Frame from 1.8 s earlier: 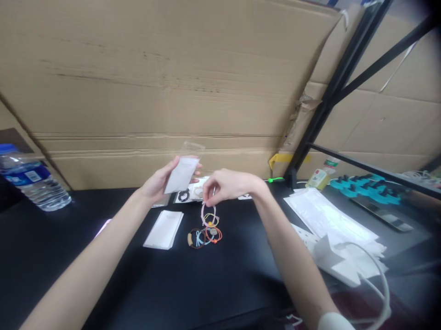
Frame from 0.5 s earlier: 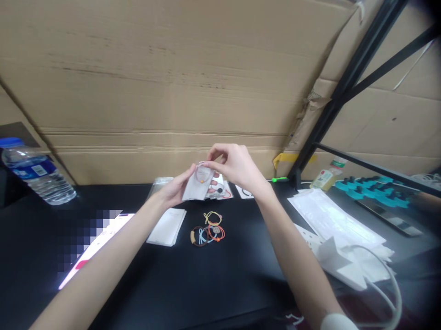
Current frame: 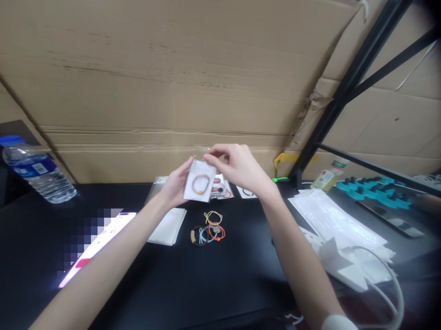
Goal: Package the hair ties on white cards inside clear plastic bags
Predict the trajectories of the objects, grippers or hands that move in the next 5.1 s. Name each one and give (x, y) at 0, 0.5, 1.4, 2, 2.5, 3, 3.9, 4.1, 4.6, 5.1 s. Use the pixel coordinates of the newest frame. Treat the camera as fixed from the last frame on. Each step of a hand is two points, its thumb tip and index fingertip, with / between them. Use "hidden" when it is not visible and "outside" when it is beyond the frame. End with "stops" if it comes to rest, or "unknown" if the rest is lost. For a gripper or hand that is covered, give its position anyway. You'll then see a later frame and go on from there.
pink hair tie with orange bead: (201, 184) (204, 191) (204, 192) (203, 189) (200, 185) (209, 176) (203, 179) (201, 178) (190, 170) (193, 173)
clear plastic bag with white card: (200, 179) (202, 183) (205, 184) (205, 181) (201, 177) (208, 175) (203, 174) (201, 171) (189, 166) (192, 169)
left hand: (196, 158)/(217, 162) (202, 160)/(221, 175) (202, 161)/(220, 180) (208, 164)/(222, 173) (205, 162)/(201, 158) (202, 158)/(202, 158) (201, 164)/(194, 157) (198, 161)/(192, 159) (185, 161)/(180, 156) (190, 162)/(185, 160)
right hand: (204, 155)/(206, 164) (204, 177)/(213, 176) (201, 180)/(207, 185) (217, 164)/(217, 146) (218, 157)/(211, 155) (211, 158)/(212, 156) (206, 163)/(206, 156) (207, 162)/(205, 157) (212, 166)/(211, 157) (205, 173)/(203, 172)

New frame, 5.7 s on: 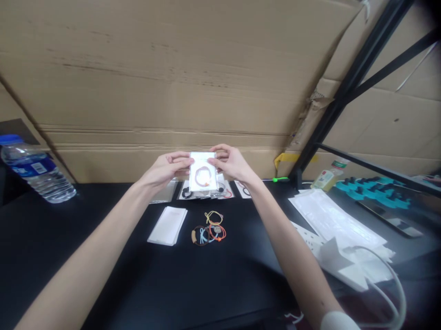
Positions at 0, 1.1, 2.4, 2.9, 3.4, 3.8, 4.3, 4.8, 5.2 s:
pink hair tie with orange bead: (203, 177) (208, 182) (203, 183) (196, 187) stops
clear plastic bag with white card: (203, 172) (215, 178) (204, 180) (196, 184) stops
clear plastic bag: (163, 192) (163, 192) (163, 192) (163, 192) (164, 189) (164, 189) (172, 167) (192, 167) (199, 174)
left hand: (198, 163)/(193, 157) (205, 166)/(201, 162) (181, 172)/(179, 170) (166, 182)/(159, 179) (170, 202)/(160, 187) (163, 196)/(159, 181) (171, 174)/(173, 161) (188, 178)/(195, 157) (191, 181)/(201, 157)
right hand: (206, 161)/(209, 154) (211, 170)/(210, 169) (213, 172)/(209, 172) (207, 177)/(202, 177) (207, 178)/(201, 179) (206, 175)/(201, 172) (198, 166)/(192, 166) (203, 162)/(199, 155) (203, 162)/(202, 162)

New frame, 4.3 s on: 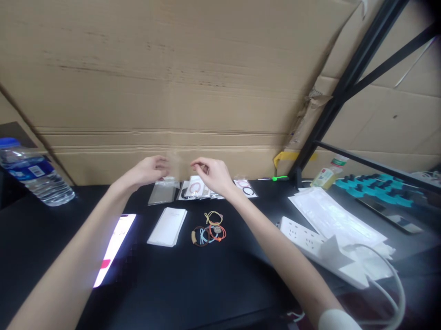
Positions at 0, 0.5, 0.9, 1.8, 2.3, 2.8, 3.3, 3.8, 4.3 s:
clear plastic bag: (170, 168) (190, 168) (195, 175) (192, 175) (192, 180) (194, 184) (188, 186) (183, 181) (168, 165)
left hand: (170, 175)/(172, 162) (186, 179)/(194, 157) (189, 182)/(199, 157) (194, 157)/(211, 166) (194, 166)/(207, 175) (201, 177)/(211, 181) (201, 169)/(206, 193) (194, 164)/(201, 182) (174, 145)/(184, 159)
right hand: (197, 167)/(191, 167) (202, 162)/(198, 155) (201, 162)/(201, 162) (203, 159)/(199, 160) (197, 180)/(192, 180) (193, 203)/(184, 190) (189, 193)/(183, 194) (191, 167)/(186, 174) (173, 210)/(180, 204)

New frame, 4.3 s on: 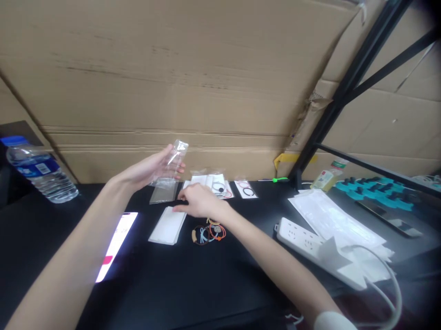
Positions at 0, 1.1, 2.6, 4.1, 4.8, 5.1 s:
clear plastic bag: (170, 164) (178, 170) (187, 177) (189, 174) (187, 178) (186, 167)
white card: (167, 225) (213, 151) (214, 152) (189, 177) (187, 182) (186, 171)
left hand: (176, 145)/(186, 159) (188, 148)/(203, 159) (191, 156)/(211, 164) (192, 153)/(210, 169) (196, 159)/(206, 166) (189, 151)/(198, 156)
right hand: (174, 209)/(181, 203) (225, 149)/(223, 151) (226, 149)/(219, 135) (206, 168)/(206, 171) (201, 178)/(195, 175) (216, 180)/(216, 179)

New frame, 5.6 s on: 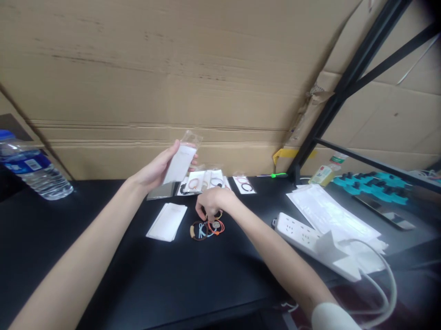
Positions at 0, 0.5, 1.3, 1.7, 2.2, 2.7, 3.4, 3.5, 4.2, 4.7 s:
clear plastic bag: (181, 160) (181, 161) (182, 162) (181, 162) (183, 163) (188, 167) (196, 177) stops
white card: (179, 164) (180, 165) (180, 165) (180, 165) (182, 167) (187, 171) (196, 179) (196, 180) stops
yellow hair tie: (217, 214) (217, 214) (218, 214) (218, 214) (218, 215) (214, 167) (213, 150) (213, 154) (203, 169) (201, 172)
left hand: (181, 139)/(196, 149) (180, 138)/(197, 151) (180, 139)/(198, 152) (178, 138)/(197, 151) (182, 140)/(199, 151) (187, 147)/(203, 157) (195, 157)/(211, 161) (195, 157)/(212, 162) (194, 159)/(212, 163) (192, 158)/(211, 168)
right hand: (213, 225)/(207, 221) (209, 220)/(206, 219) (211, 218)/(207, 216) (214, 217)/(208, 208) (214, 215)/(211, 210) (221, 171)/(222, 169) (217, 147)/(221, 146) (216, 151)/(220, 149) (203, 164)/(208, 166) (200, 170)/(206, 168)

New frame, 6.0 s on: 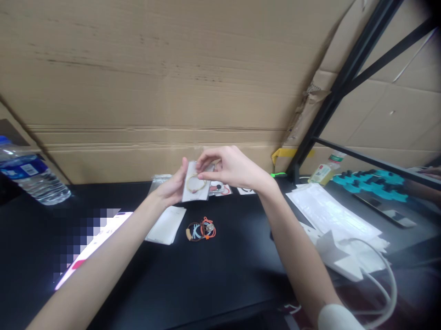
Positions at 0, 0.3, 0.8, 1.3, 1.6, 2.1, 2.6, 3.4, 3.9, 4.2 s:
clear plastic bag: (196, 179) (197, 179) (200, 181) (198, 181) (198, 181) (198, 181) (197, 180) (202, 177) (202, 175) (206, 174)
white card: (196, 182) (197, 182) (199, 184) (198, 184) (197, 184) (197, 184) (197, 183) (202, 179) (202, 176) (206, 175)
yellow hair tie: (196, 183) (198, 187) (199, 191) (198, 191) (199, 190) (199, 190) (197, 190) (201, 184) (201, 179) (206, 179)
left hand: (189, 155)/(214, 162) (191, 158)/(214, 168) (198, 161)/(210, 179) (196, 160)/(207, 179) (197, 158)/(210, 174) (199, 157)/(216, 168) (199, 155)/(217, 167) (207, 163)/(205, 156) (201, 158)/(200, 159) (203, 161)/(199, 160)
right hand: (199, 178)/(197, 173) (200, 183)/(200, 179) (206, 191)/(198, 189) (206, 188)/(201, 187) (209, 177)/(206, 178) (205, 178)/(206, 182) (202, 176)/(203, 177) (214, 158)/(214, 154) (209, 158)/(207, 160) (204, 160)/(212, 157)

